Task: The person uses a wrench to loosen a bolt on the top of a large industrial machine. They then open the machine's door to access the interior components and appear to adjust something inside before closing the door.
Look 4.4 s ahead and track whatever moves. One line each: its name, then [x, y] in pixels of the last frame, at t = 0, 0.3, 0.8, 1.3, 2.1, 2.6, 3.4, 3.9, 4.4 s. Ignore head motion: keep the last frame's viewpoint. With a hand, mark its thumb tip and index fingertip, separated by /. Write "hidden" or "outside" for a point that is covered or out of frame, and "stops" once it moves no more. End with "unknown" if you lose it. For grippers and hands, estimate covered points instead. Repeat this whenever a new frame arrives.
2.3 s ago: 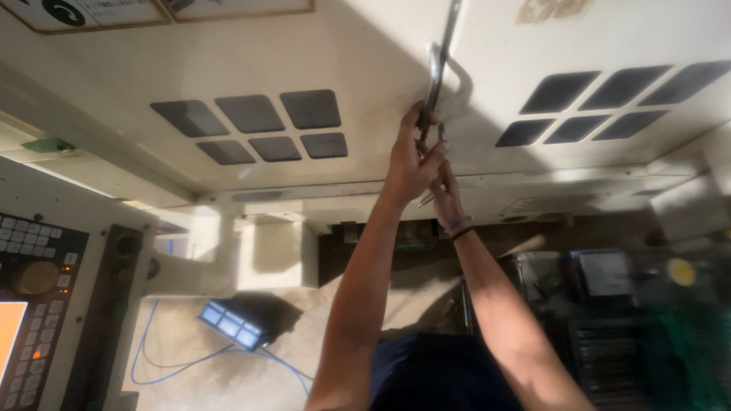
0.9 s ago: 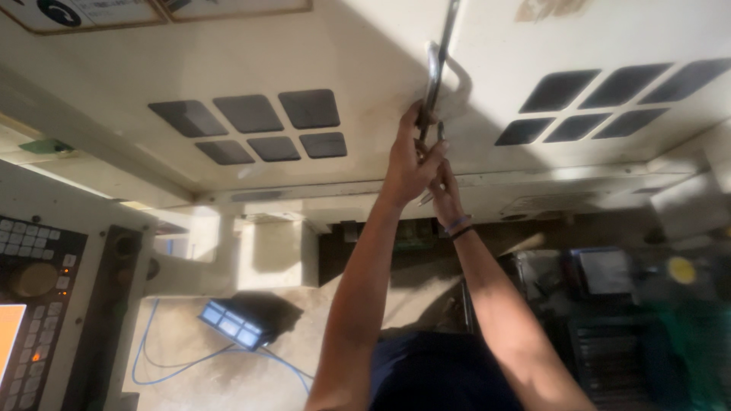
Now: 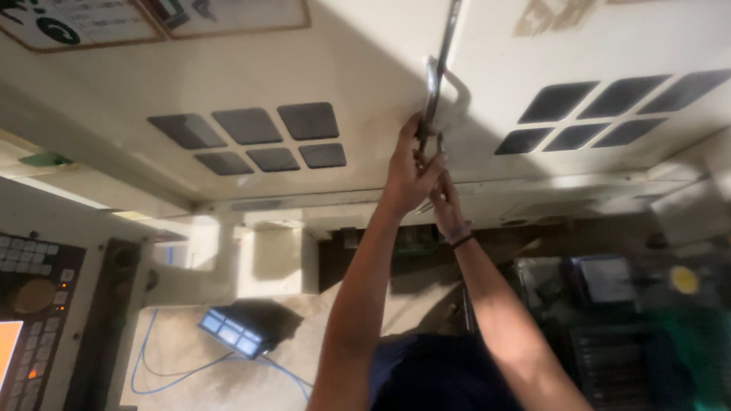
right hand: [430, 183]/[428, 158] [433, 182]/[431, 159] [437, 180]/[432, 155] [438, 182]/[433, 159] [438, 191]/[437, 170] [439, 188]/[435, 172] [430, 188]/[426, 172] stops

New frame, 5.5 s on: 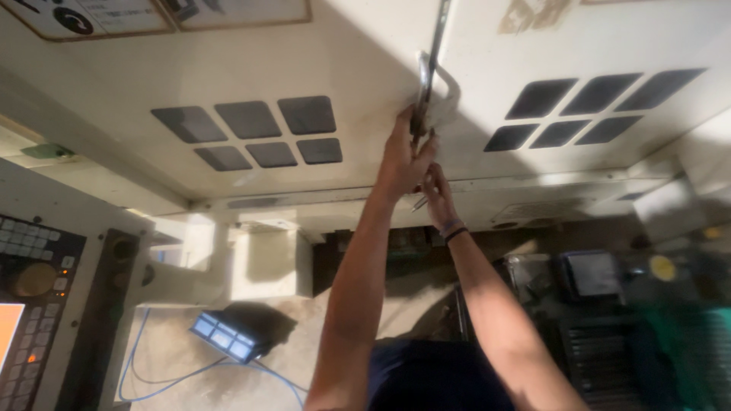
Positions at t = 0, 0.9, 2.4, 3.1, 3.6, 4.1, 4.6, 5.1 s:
cream sliding machine door with warning labels: [251, 94] [232, 108] [174, 23] [162, 17] [159, 18] [170, 5] outside outside
cream sliding machine door with tape marks: [565, 87] [620, 139] hidden hidden hidden hidden hidden hidden
slim steel rod: [423, 201] [494, 224] [371, 23] [401, 35] [396, 40] hidden hidden hidden
left hand: [437, 139]/[421, 105] [374, 155]/[356, 143] [326, 94]/[294, 68] [330, 93]/[309, 77] [330, 93]/[323, 104] [330, 85]/[321, 98] [337, 96]/[320, 80] [336, 85]/[329, 84]
right hand: [427, 173]/[418, 165] [511, 204]/[500, 192] [384, 37]/[381, 38] [417, 20]/[404, 15] [412, 28]/[399, 20] [402, 27]/[382, 21] [380, 40]/[386, 29] [377, 55]/[375, 40]

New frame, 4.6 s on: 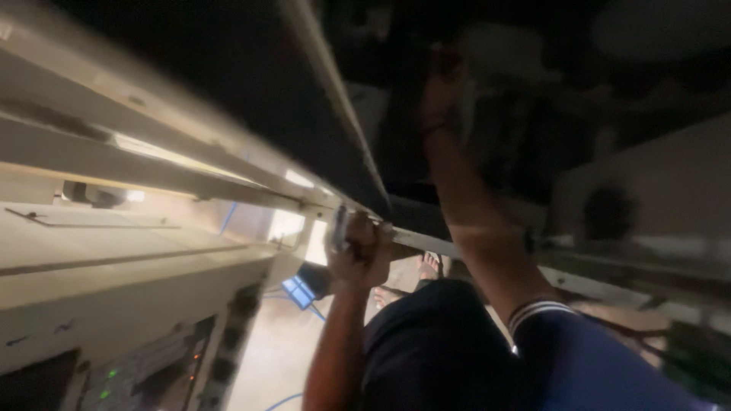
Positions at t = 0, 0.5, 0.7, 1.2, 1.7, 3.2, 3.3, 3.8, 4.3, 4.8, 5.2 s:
cream sliding machine door with warning labels: [188, 103] [226, 95] [236, 87] [259, 97] [252, 145] [526, 248] stops
left hand: [383, 225]/[363, 214] [383, 212]/[374, 220] [388, 212]/[374, 225] [390, 210]/[376, 223] [380, 200]/[363, 204] [639, 314]/[633, 307] [671, 325]/[677, 314] outside/[726, 270] outside outside outside
right hand: [434, 56]/[442, 40] [429, 74]/[427, 55] [425, 73]/[423, 61] [429, 38]/[427, 34] [445, 202]/[445, 196] outside outside outside outside outside outside

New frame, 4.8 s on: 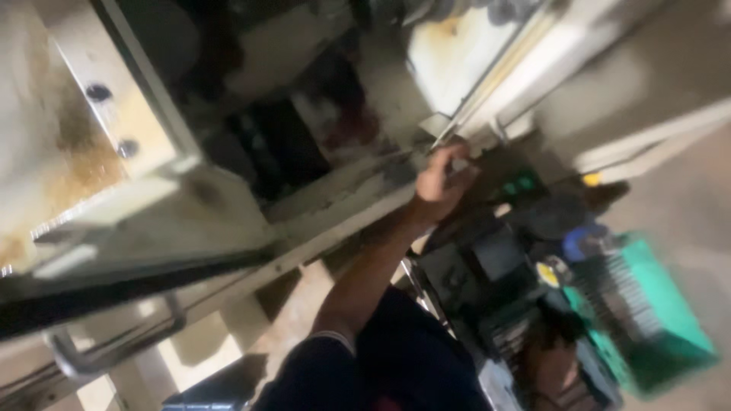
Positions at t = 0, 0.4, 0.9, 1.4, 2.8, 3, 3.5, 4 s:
cream sliding machine door with tape marks: [520, 69] [582, 107] stops
machined steel shaft: hidden hidden hidden [446, 245] [280, 137] [278, 127] [302, 114] [306, 94]
left hand: [468, 163]/[464, 144] [364, 10]/[363, 8] [349, 31]/[349, 29] [454, 239]/[453, 232] [274, 114]/[266, 118] [276, 109]/[274, 110] [304, 92]/[299, 93] [317, 75]/[310, 75]
right hand: [533, 328]/[551, 321] [534, 329]/[563, 336] [544, 334]/[579, 329] [538, 323]/[554, 308] [493, 155]/[493, 153] [507, 160]/[505, 157] [508, 186]/[505, 182] [492, 198]/[495, 187]

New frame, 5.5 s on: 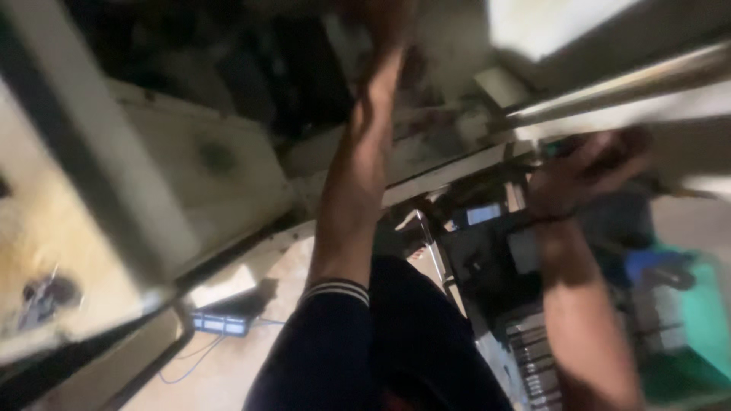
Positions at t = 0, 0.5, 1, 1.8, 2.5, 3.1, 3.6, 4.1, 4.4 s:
cream sliding machine door with warning labels: [91, 365] [91, 365] [91, 365] [91, 365] [91, 365] [91, 365] outside outside outside
cream sliding machine door with tape marks: [628, 97] [628, 97] [628, 97] outside outside [228, 11] outside outside [341, 2]
machined steel shaft: hidden hidden hidden hidden hidden [62, 312] [63, 177] [109, 155] [183, 155]
right hand: [595, 147]/[633, 136] [569, 119]/[575, 103] [558, 90]/[567, 76] outside unknown

